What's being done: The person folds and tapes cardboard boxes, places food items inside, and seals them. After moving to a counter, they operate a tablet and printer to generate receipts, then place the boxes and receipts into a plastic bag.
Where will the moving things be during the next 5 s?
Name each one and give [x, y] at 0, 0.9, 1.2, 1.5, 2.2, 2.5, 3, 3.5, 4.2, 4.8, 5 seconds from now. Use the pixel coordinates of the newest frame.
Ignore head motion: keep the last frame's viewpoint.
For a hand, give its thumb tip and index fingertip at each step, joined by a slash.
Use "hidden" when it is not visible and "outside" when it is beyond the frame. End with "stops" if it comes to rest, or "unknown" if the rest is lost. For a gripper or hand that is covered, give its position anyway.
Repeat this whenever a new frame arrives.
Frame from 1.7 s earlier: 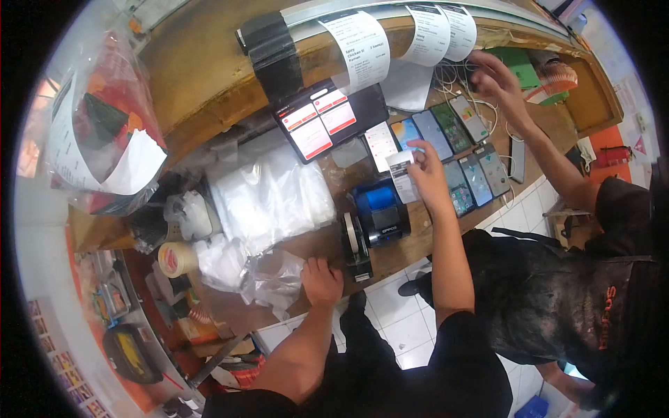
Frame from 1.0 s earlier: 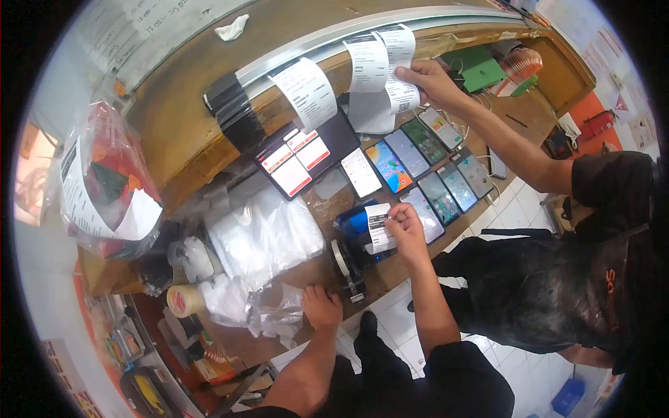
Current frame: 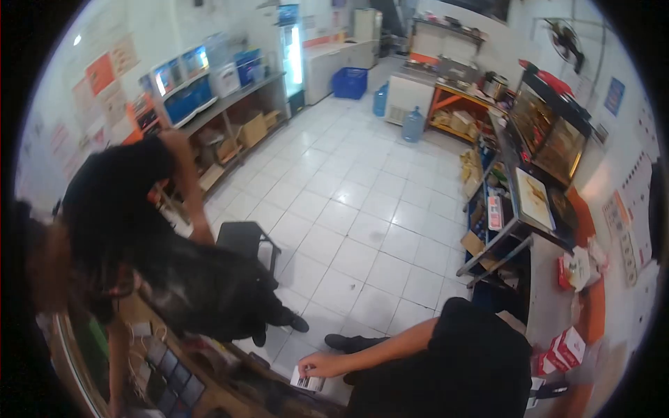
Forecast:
white printed receipt: [307, 378] [477, 238] [502, 246] [499, 242] [503, 194] [515, 160] [554, 98] [558, 102] hidden hidden hidden
left hand: [274, 392]/[269, 395] [406, 294]/[401, 303] [433, 266]/[426, 271] [462, 240]/[462, 239] [508, 181]/[508, 184] [516, 154]/[517, 154] [551, 93]/[554, 90] [555, 95]/[558, 95] [585, 106]/[585, 109] [581, 107]/[581, 108] [585, 103]/[586, 102]
right hand: [307, 375]/[305, 377] [485, 233]/[484, 232] [511, 243]/[510, 242] [506, 239]/[510, 240] [503, 200]/[503, 200] [515, 186]/[514, 186] [532, 182]/[532, 183] [530, 176]/[530, 177] [534, 191]/[533, 193] [539, 198]/[538, 199] [537, 198]/[537, 199]

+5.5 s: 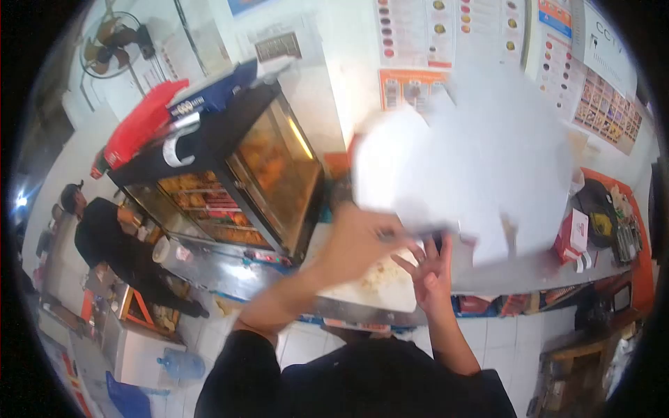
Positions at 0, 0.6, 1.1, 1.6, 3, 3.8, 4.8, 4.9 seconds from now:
blue and orange takeaway box, white inside: [465, 172] [387, 267] [375, 285] [335, 280] [298, 289] [265, 289] [223, 264] [223, 264]
blue and orange takeaway box, white inside: hidden [394, 255] [380, 265] [380, 265] [380, 265] [375, 269] [370, 266] [377, 262]
left hand: [415, 245]/[405, 243] [360, 295]/[363, 296] [354, 318]/[361, 321] [329, 309]/[337, 304] [288, 276]/[286, 266] [241, 293]/[240, 288] [382, 315]/[382, 314] [377, 303]/[375, 301]
right hand: [426, 269]/[433, 235] [417, 304]/[413, 304] [368, 302]/[370, 287] [365, 294]/[372, 273] [312, 297]/[311, 291] [379, 289]/[386, 282] [392, 308]/[393, 296] [392, 306]/[397, 292]

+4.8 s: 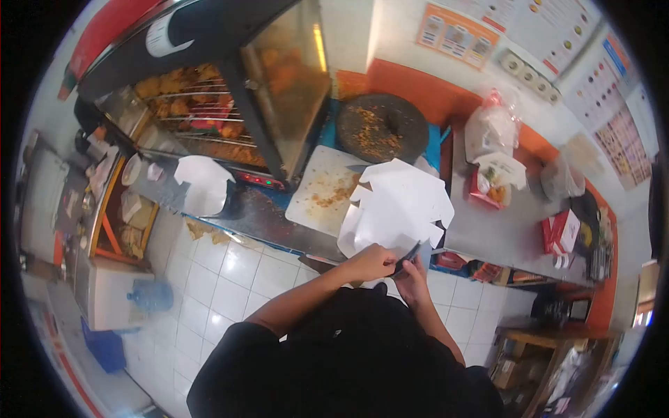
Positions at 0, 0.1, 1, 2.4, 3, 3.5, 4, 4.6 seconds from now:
blue and orange takeaway box, white inside: [397, 212] [407, 210] [369, 237] [345, 213] [328, 218] [288, 243] [245, 193] [245, 194]
blue and orange takeaway box, white inside: hidden hidden [410, 225] [410, 225] [410, 225] [410, 225] [399, 229] [412, 254]
left hand: [395, 268]/[392, 266] [394, 255]/[390, 251] [352, 265]/[359, 263] [320, 198]/[327, 190] [330, 206]/[332, 200] [272, 216]/[276, 207] [248, 208]/[233, 208] [384, 260]/[391, 261]
right hand: [406, 262]/[406, 247] [405, 259]/[409, 243] [367, 253]/[372, 240] [350, 283]/[354, 255] [350, 231]/[356, 229] [355, 225]/[358, 209] [406, 263]/[412, 264] [430, 258]/[435, 240]

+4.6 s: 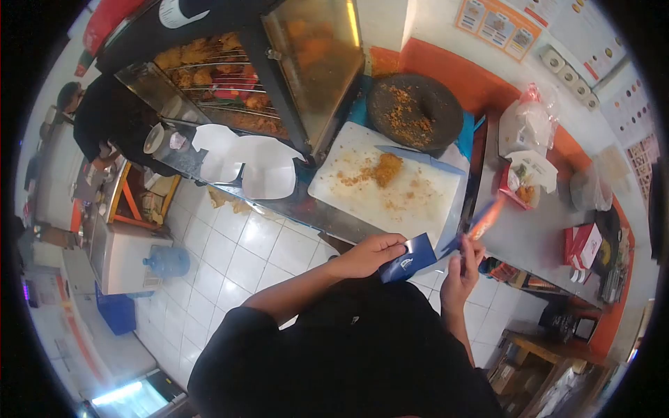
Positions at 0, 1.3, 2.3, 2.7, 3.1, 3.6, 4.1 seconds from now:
blue and orange takeaway box, white inside: [434, 251] [342, 236] [320, 222] [298, 249] [205, 185] [183, 156] [178, 143]
left hand: [404, 251]/[411, 253] [364, 252]/[367, 227] [324, 203]/[327, 195] [292, 210]/[287, 180] [184, 196]/[187, 196] [177, 173]/[180, 177] [197, 178]/[189, 179]
right hand: [451, 256]/[459, 238] [394, 264]/[383, 237] [338, 233]/[344, 229] [329, 229]/[344, 207] [366, 217]/[370, 205] [384, 252]/[390, 245] [387, 258]/[393, 251]

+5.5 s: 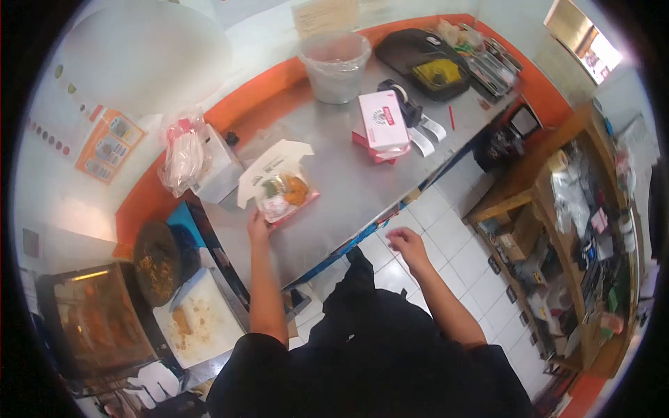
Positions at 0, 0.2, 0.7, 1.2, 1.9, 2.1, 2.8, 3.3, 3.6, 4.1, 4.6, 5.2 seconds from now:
pink and red box with chicken meal: [282, 190] [295, 184] [300, 187] [301, 186] [301, 186] [302, 188] [303, 184] [305, 181] [309, 180] [314, 170] [323, 165] [348, 95]
left hand: [261, 210]/[259, 208] [269, 201]/[245, 200] [285, 215]/[280, 213] [286, 208]/[280, 206] [299, 224]/[282, 203] [297, 224]/[286, 207] [306, 209]/[295, 203] [316, 205]/[302, 200] [320, 203]/[307, 182] [324, 196]/[318, 177] [332, 191]/[323, 173] [359, 125]/[341, 104]
right hand: [392, 238]/[389, 234] [344, 171]/[343, 154] [332, 180]/[331, 176] [334, 183]/[331, 178] [333, 198]/[323, 174] [333, 197]/[323, 178] [330, 198]/[324, 182] [335, 189]/[326, 179] [338, 190]/[328, 180] [420, 100]/[425, 97] [422, 108]/[423, 108] [386, 92]/[375, 83]

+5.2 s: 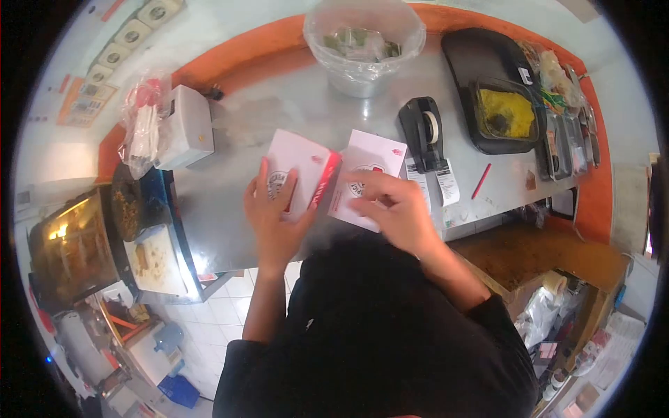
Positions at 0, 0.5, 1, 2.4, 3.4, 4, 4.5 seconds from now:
pink and red box with chicken meal: [297, 178] [303, 186] [362, 170] [349, 191] [498, 359] [522, 340] [540, 321]
closed pink and red chicken box: [368, 176] [368, 176] [386, 182] hidden [489, 340] [516, 317] [531, 303]
closed pink and red chicken box: [348, 169] [348, 169] hidden hidden [483, 326] [509, 307] [524, 293]
left hand: [310, 207]/[293, 173] [310, 204]/[272, 159] [331, 166]/[336, 153] unknown
right hand: [354, 204]/[347, 180] [332, 194]/[360, 182] [406, 181]/[418, 158] [394, 170]/[381, 160] unknown

